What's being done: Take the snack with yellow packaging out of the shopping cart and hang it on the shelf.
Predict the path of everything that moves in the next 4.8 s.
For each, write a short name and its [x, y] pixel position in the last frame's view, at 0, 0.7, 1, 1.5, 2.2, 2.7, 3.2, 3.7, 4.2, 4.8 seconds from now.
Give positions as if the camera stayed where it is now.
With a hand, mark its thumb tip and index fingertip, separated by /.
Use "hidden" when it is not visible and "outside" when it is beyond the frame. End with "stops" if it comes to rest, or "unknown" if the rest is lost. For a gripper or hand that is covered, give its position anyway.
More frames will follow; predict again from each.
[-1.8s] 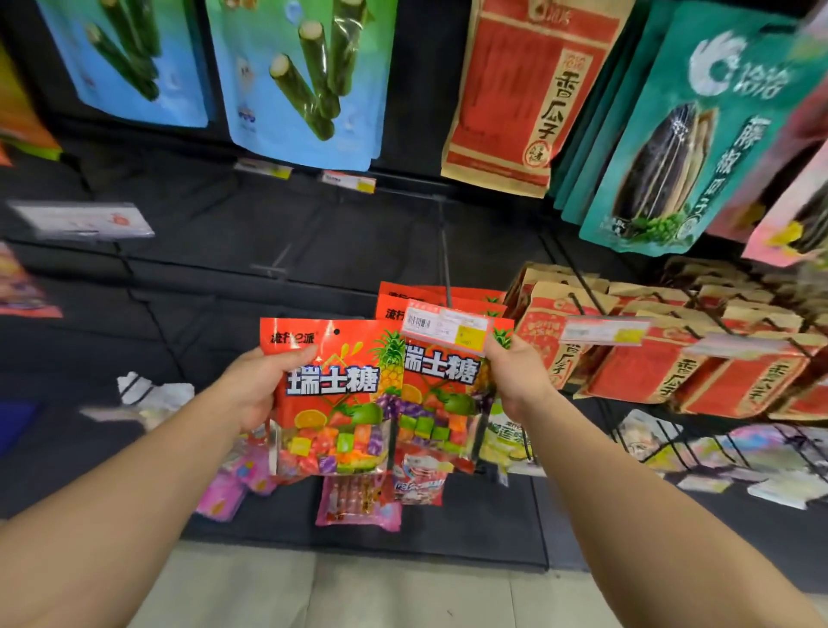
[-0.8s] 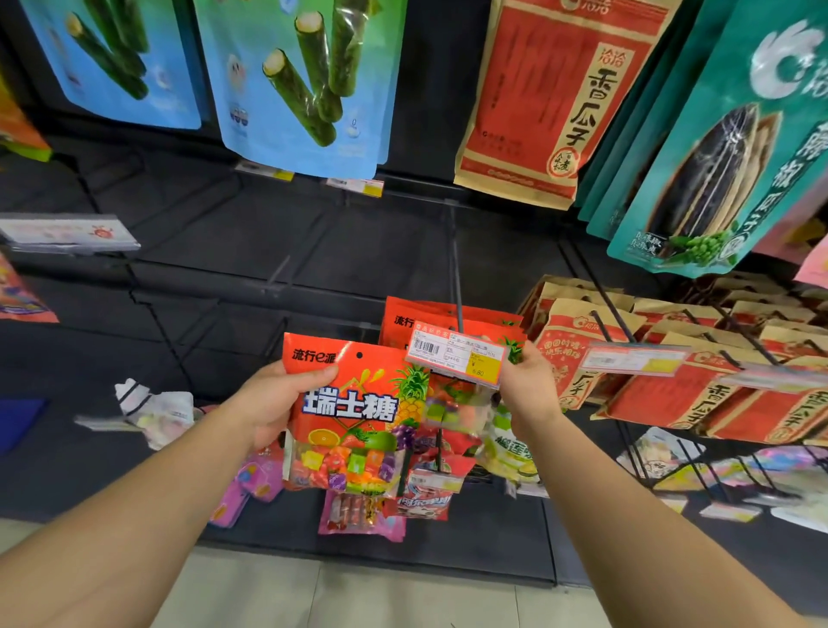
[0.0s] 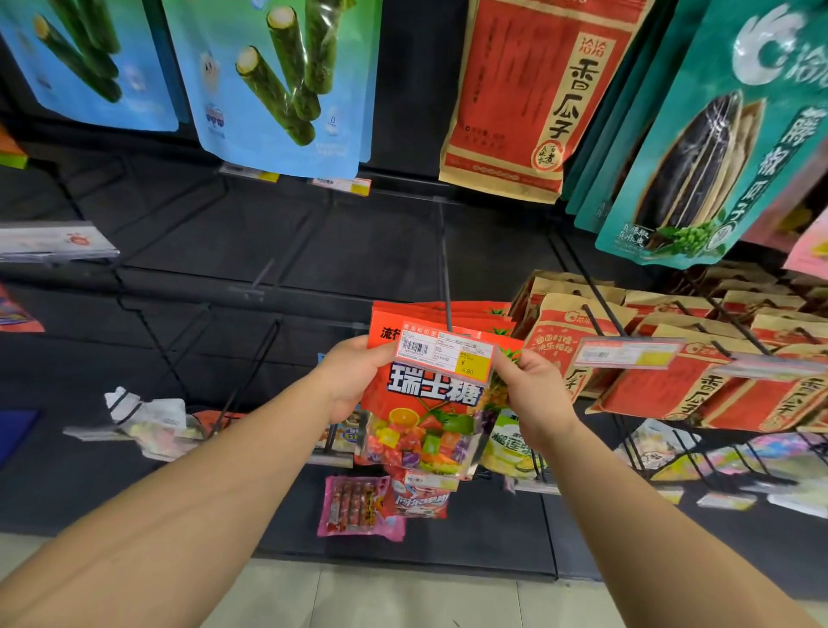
red fruit candy bag: [428, 396] [426, 393] [428, 394] [432, 388] [451, 373] stops
left hand: [414, 342]/[413, 349] [383, 324]/[388, 339] [386, 323]/[392, 336] [398, 336]/[395, 335] [247, 441]/[233, 412] outside outside unknown
right hand: [485, 346]/[475, 353] [482, 342]/[470, 345] [486, 339]/[475, 343] [487, 327]/[476, 335] [303, 443]/[325, 396] outside outside outside outside outside

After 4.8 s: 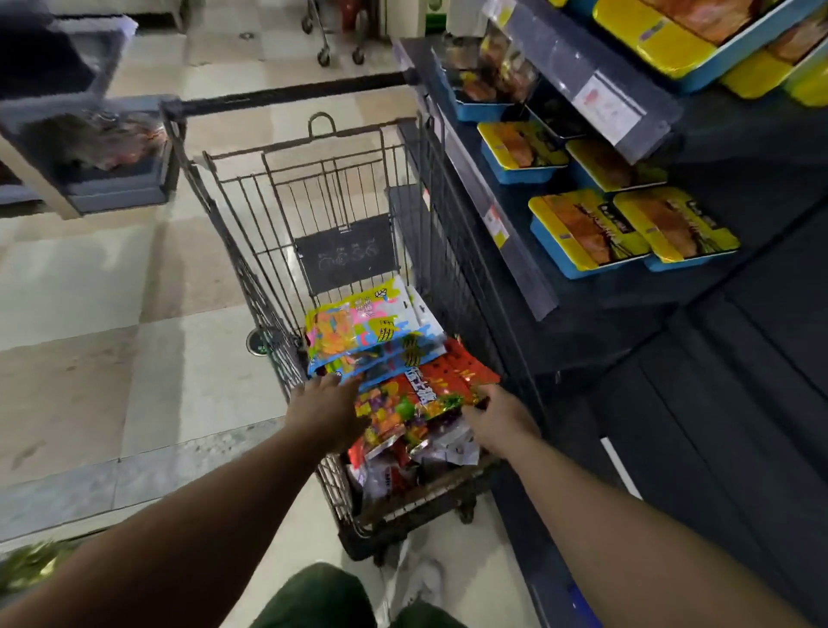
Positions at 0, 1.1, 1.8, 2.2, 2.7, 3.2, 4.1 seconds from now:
red fruit candy bag: [417, 396] [409, 430] [386, 408] [440, 396] outside hidden hidden
red fruit candy bag: hidden [454, 364] [452, 367] [505, 385] outside hidden hidden
left hand: [373, 416]/[359, 372] [423, 382]/[420, 379] [387, 364]/[386, 370] [455, 353]/[453, 358] outside unknown
right hand: [463, 404]/[475, 388] [437, 419]/[439, 405] [467, 375]/[472, 391] [526, 408]/[527, 417] outside unknown

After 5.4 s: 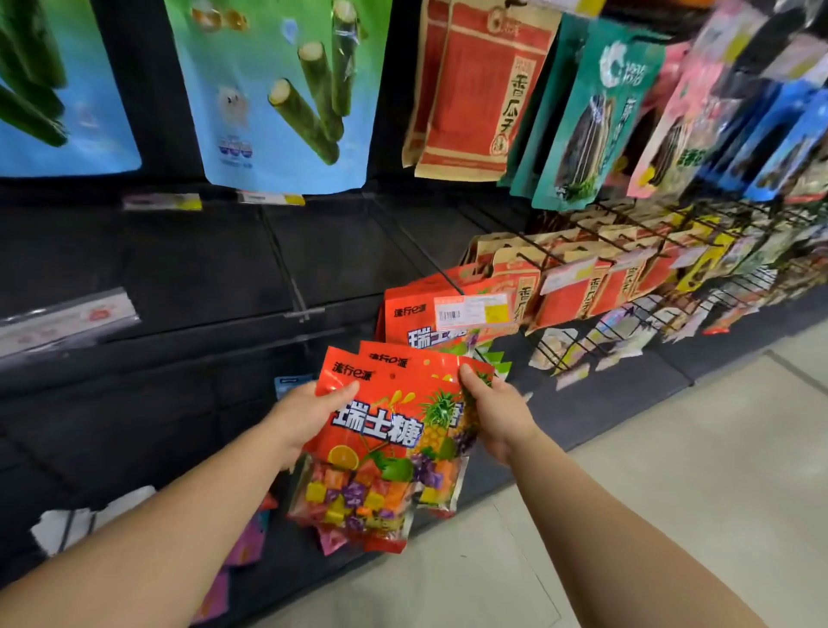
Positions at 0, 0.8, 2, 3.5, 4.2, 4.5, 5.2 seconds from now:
red fruit candy bag: [373, 447] [416, 389] [412, 385] [447, 359] [450, 351] [450, 351] hidden
red fruit candy bag: [437, 408] [464, 354] [463, 347] hidden hidden hidden hidden
left hand: [363, 382]/[361, 392] [389, 348]/[384, 355] [388, 347]/[382, 354] [410, 319]/[413, 334] [354, 404]/[315, 393] [67, 623]/outside unknown
right hand: [459, 369]/[450, 378] [462, 302]/[450, 311] [460, 292]/[456, 301] [461, 304]/[459, 321] [393, 417]/[385, 399] [102, 592]/[79, 533] unknown

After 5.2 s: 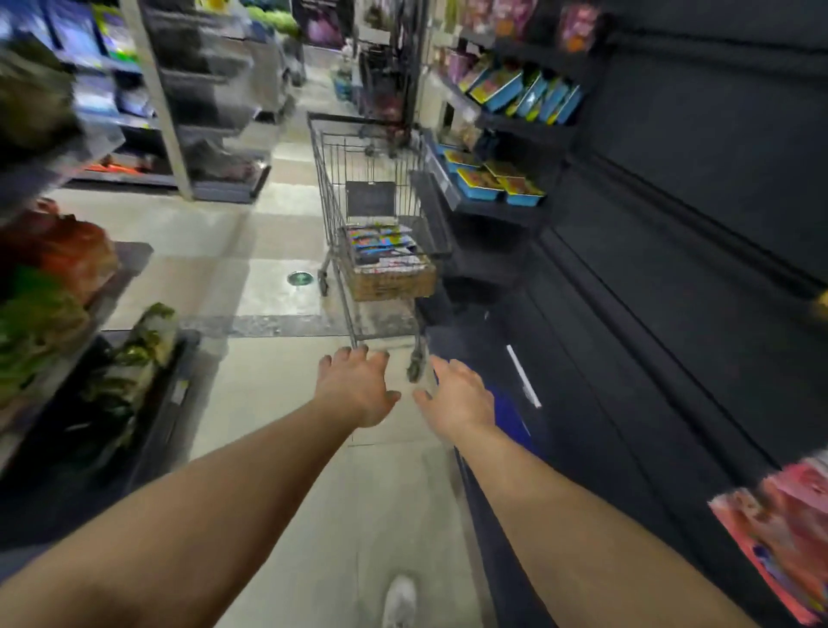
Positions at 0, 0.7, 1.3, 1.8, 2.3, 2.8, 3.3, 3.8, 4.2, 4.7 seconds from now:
yellow gummy worm bag: [376, 233] [376, 233] [376, 233] [376, 233] [376, 233] [377, 237] [383, 253] [386, 251] [415, 234] [411, 242]
yellow gummy worm bag: hidden [383, 233] [383, 233] [383, 233] [383, 233] [379, 237] [375, 242] [373, 235] [403, 191] [446, 217]
left hand: [401, 387]/[383, 353] [355, 233]/[337, 219] [349, 192]/[342, 183] [367, 194]/[362, 187] [367, 220]/[369, 211] [369, 221]/[376, 223] [389, 227]/[383, 227] [385, 224]/[380, 224] [413, 181]/[415, 187] [459, 192]/[458, 193]
right hand: [416, 385]/[433, 356] [386, 231]/[392, 224] [386, 197]/[395, 197] [409, 189]/[418, 192] [392, 220]/[396, 226] [391, 216]/[392, 235] [405, 237]/[402, 238] [402, 222]/[399, 239] [424, 202]/[420, 214] [423, 209]/[418, 241]

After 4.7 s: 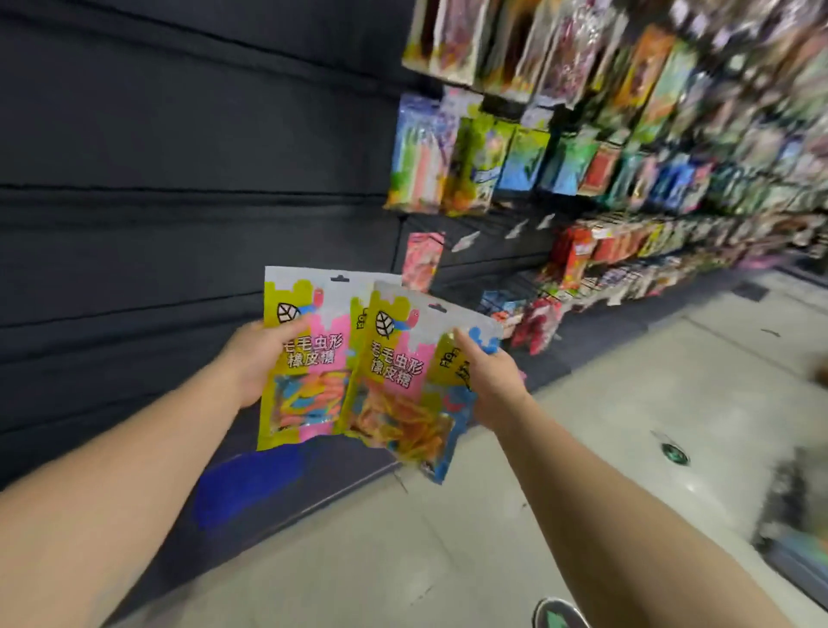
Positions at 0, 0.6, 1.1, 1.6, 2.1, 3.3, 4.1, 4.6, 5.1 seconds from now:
yellow gummy worm bag: [414, 378] [547, 316] [584, 301] [652, 293] [611, 276] [567, 257] [558, 234] hidden hidden
yellow gummy worm bag: [314, 359] [473, 299] [522, 288] [580, 292] [548, 285] [555, 283] [566, 267] [556, 251] [556, 251]
left hand: [313, 322]/[317, 323] [487, 254]/[476, 261] [535, 256]/[528, 269] [581, 267]/[583, 270] [551, 255]/[536, 270] [550, 264]/[541, 273] [565, 243]/[551, 256] [553, 255]/[529, 263] [527, 285]/[506, 285]
right hand: [449, 328]/[450, 352] [576, 289]/[575, 301] [609, 280]/[607, 295] [661, 275]/[656, 283] [615, 259]/[614, 271] [565, 241]/[561, 251] [571, 240]/[571, 246] [570, 251]/[572, 249] [535, 269]/[535, 276]

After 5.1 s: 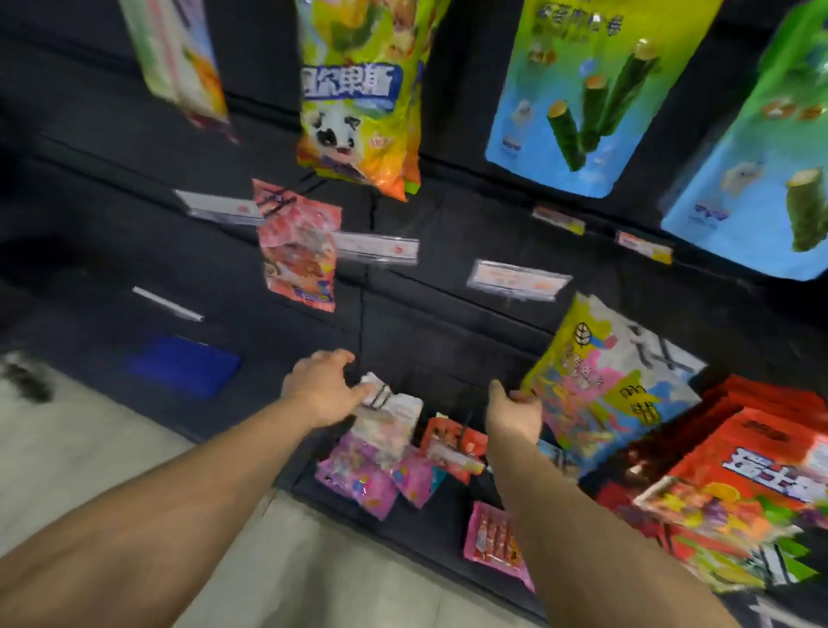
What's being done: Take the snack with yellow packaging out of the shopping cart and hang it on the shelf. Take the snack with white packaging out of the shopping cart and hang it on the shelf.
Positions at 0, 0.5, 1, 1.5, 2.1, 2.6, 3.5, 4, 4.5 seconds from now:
left hand: [374, 382]/[351, 353] outside outside outside outside outside outside outside outside
right hand: [490, 379]/[506, 398] outside/[20, 322] outside outside outside outside outside outside outside

